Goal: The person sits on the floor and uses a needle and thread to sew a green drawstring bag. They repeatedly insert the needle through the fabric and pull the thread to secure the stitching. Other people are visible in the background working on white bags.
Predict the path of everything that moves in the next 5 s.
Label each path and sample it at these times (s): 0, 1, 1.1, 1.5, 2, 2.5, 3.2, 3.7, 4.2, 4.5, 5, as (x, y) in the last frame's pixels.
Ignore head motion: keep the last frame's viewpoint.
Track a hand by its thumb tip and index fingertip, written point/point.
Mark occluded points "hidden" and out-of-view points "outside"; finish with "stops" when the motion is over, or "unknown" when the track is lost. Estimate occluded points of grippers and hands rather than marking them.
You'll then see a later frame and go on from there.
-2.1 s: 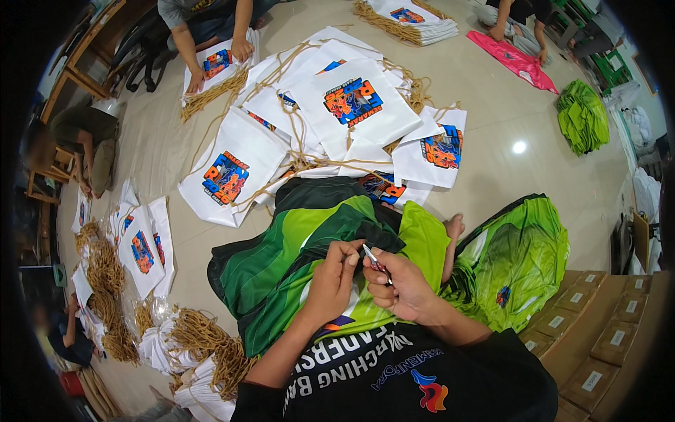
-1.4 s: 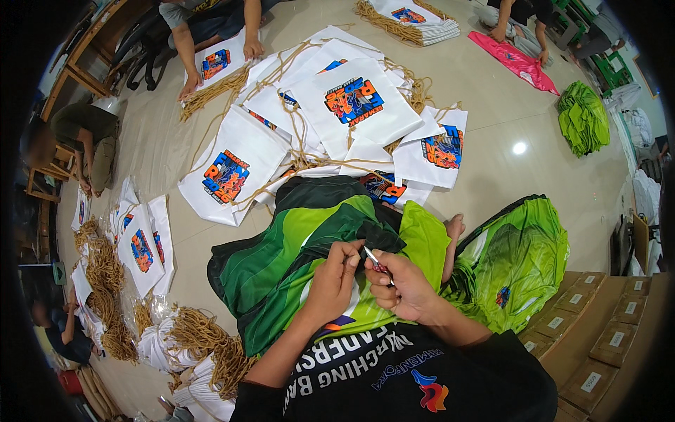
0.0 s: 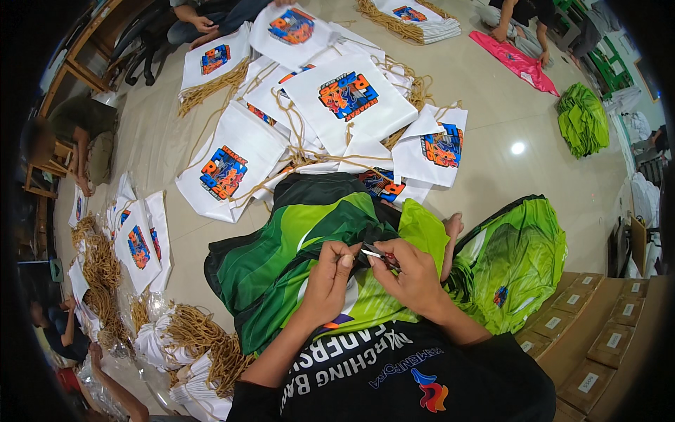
green patterned fabric bag: (314, 251) (316, 255) (316, 255) (316, 255) (295, 277) (312, 269) (306, 272) (312, 269) (291, 286) (289, 286) (293, 279)
small red thread snips: (382, 256) (405, 246) (409, 244) (389, 213) (420, 229) (425, 221) (448, 234) (363, 191) (257, 263) (261, 272) (267, 280)
left hand: (349, 256)/(348, 254) (310, 264)/(315, 268) (274, 284)/(279, 291) (252, 372)/(245, 375) (253, 320)/(239, 310) (235, 344)/(230, 337) (255, 355)/(256, 351) (220, 256)/(214, 257) (244, 307)/(239, 306) (238, 303)/(229, 298) (243, 290)/(241, 284)
right hand: (374, 263)/(381, 247) (381, 250)/(393, 228) (380, 248)/(392, 220) (381, 227)/(389, 217) (397, 228)/(405, 226) (409, 224)/(411, 208) (440, 239)/(441, 238) (353, 205)/(353, 191) (246, 277)/(249, 273) (251, 287)/(261, 290) (255, 299)/(262, 292)

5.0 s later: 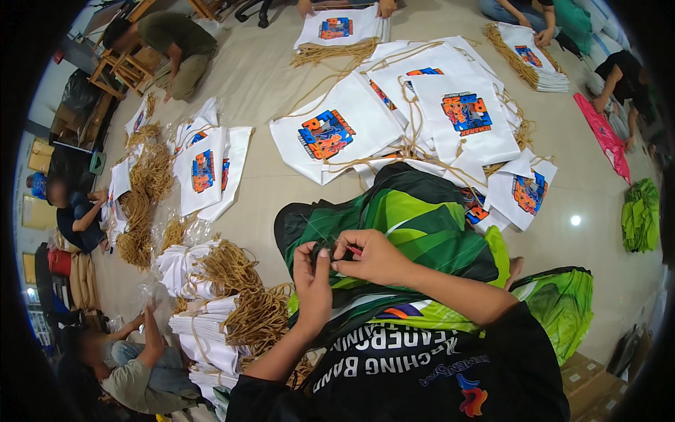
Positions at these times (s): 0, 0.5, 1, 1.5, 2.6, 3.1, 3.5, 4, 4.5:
small red thread snips: (353, 251) (356, 222) (357, 228) (357, 227) (359, 222) (348, 240) (340, 259) stops
left hand: (322, 252)/(320, 245) (324, 264)/(322, 248) (336, 263)/(332, 249) (324, 260)/(322, 259) (324, 262)/(323, 259) (314, 248)/(316, 253) stops
right hand: (334, 265)/(342, 260) (343, 237)/(345, 231) (344, 238)/(339, 227) (344, 238)/(337, 228) (347, 237)/(342, 228) (345, 249)/(347, 233) (338, 263)/(342, 249) stops

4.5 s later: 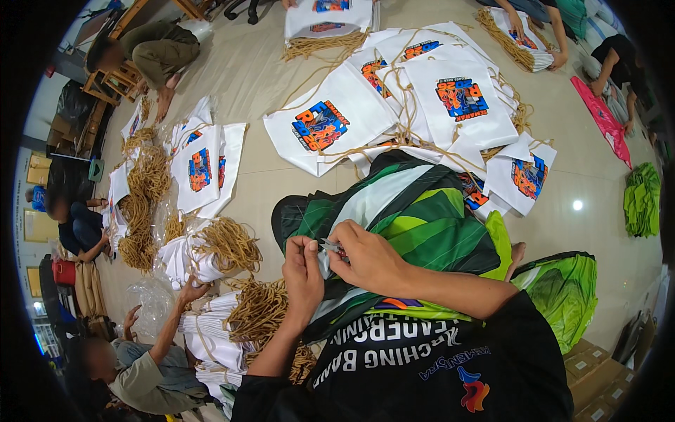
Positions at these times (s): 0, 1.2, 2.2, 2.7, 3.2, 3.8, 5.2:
small red thread snips: (335, 249) (342, 236) (343, 243) (337, 249) (337, 250) (334, 252) (357, 228)
right hand: (334, 255)/(340, 240) (336, 242)/(346, 230) (338, 251)/(345, 236) (333, 257)/(339, 243) (334, 256)/(341, 242) (334, 257)/(342, 246) (343, 233)/(346, 243)

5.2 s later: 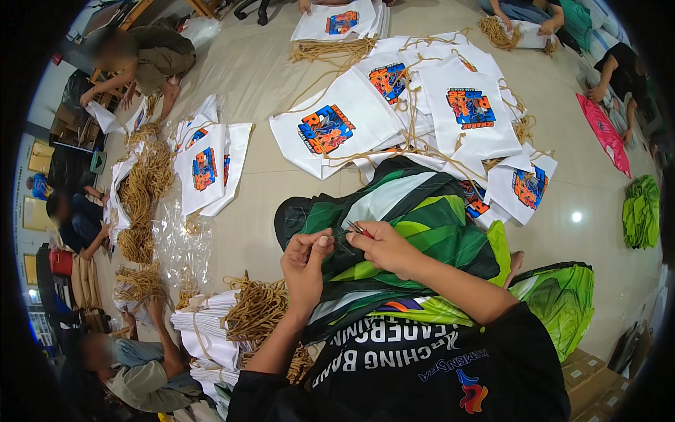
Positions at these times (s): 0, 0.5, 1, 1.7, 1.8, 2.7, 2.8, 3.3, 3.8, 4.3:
small red thread snips: (361, 231) (369, 224) (358, 255) (358, 254) (358, 254) (361, 257) (361, 257) (361, 262) (361, 258) (366, 263)
left hand: (323, 238)/(322, 239) (318, 234)/(316, 234) (319, 236)/(317, 237) (321, 240)/(321, 242) (320, 240)/(320, 243) (320, 241)/(319, 244) (321, 243)/(320, 246) (319, 244)/(318, 248) (325, 248)/(321, 250) (339, 250)/(330, 251)
right hand: (347, 236)/(349, 246) (353, 223)/(352, 227) (352, 240)/(347, 262) (353, 241)/(350, 263) (352, 241)/(350, 264) (353, 245)/(355, 267) (353, 245)/(355, 267) (350, 250)/(354, 272) (351, 248)/(356, 267) (359, 249)/(358, 272)

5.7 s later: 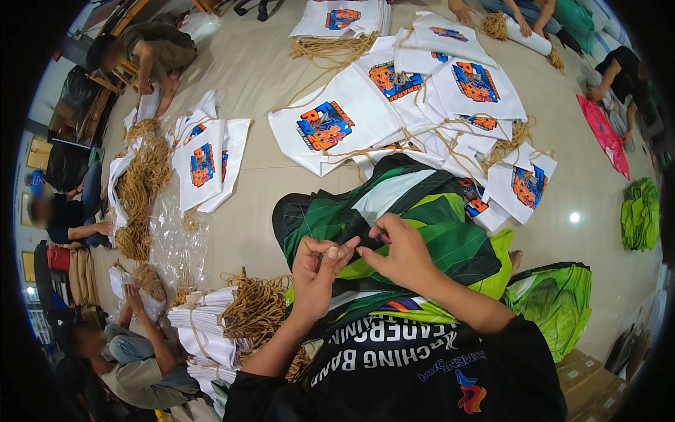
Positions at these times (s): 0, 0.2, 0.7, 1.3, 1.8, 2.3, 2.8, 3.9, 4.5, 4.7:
green patterned fabric bag: (394, 251) (394, 248) (394, 248) (394, 248) (391, 248) (392, 249) (410, 244) (429, 253) (451, 245) (463, 243)
small red thread snips: (382, 236) (385, 235) (445, 195) (462, 193) (463, 179) (476, 180) (495, 195) (512, 255) (514, 258) (517, 251)
left hand: (336, 249)/(330, 249) (309, 262)/(304, 261) (303, 371)/(306, 370) (309, 348)/(311, 349) (327, 222)/(312, 210) (341, 227)/(333, 221) (272, 235)/(279, 219) (302, 260)/(303, 252) (487, 250)/(479, 242) (486, 253)/(480, 246)
right hand: (366, 247)/(379, 236) (370, 246)/(380, 235) (425, 201)/(433, 197) (445, 196)/(457, 199) (448, 183)/(457, 188) (460, 186)/(466, 179) (477, 194)/(481, 185) (493, 263)/(495, 244) (496, 248)/(500, 238) (497, 247)/(498, 245)

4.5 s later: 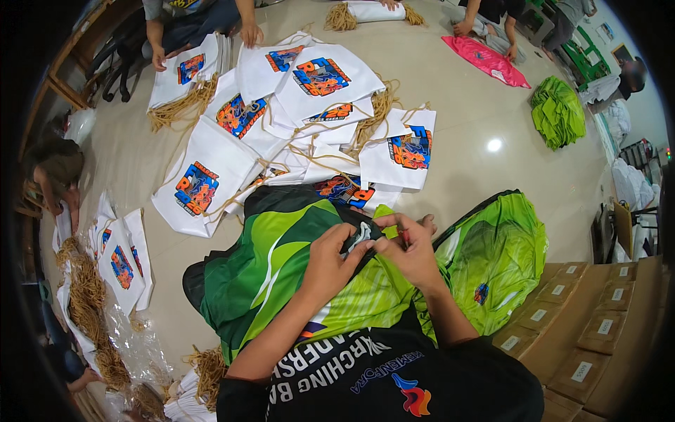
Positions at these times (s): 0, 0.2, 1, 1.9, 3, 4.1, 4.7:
green patterned fabric bag: (301, 269) (305, 264) (302, 267) (308, 271) (271, 295) (277, 294) (263, 299)
small red thread snips: (403, 236) (404, 228) (396, 227) (426, 262) (227, 243) hidden hidden
left hand: (368, 243)/(357, 239) (366, 248)/(358, 243) (348, 239)/(352, 243) (314, 340)/(312, 338) (213, 286)/(196, 284) (220, 320)/(220, 320) (213, 306)/(221, 300)
right hand: (376, 237)/(379, 223) (377, 235)/(380, 231) (384, 236)/(382, 238) (420, 265)/(419, 258) (230, 248)/(219, 239) (231, 303)/(235, 296) (239, 299)/(247, 290)

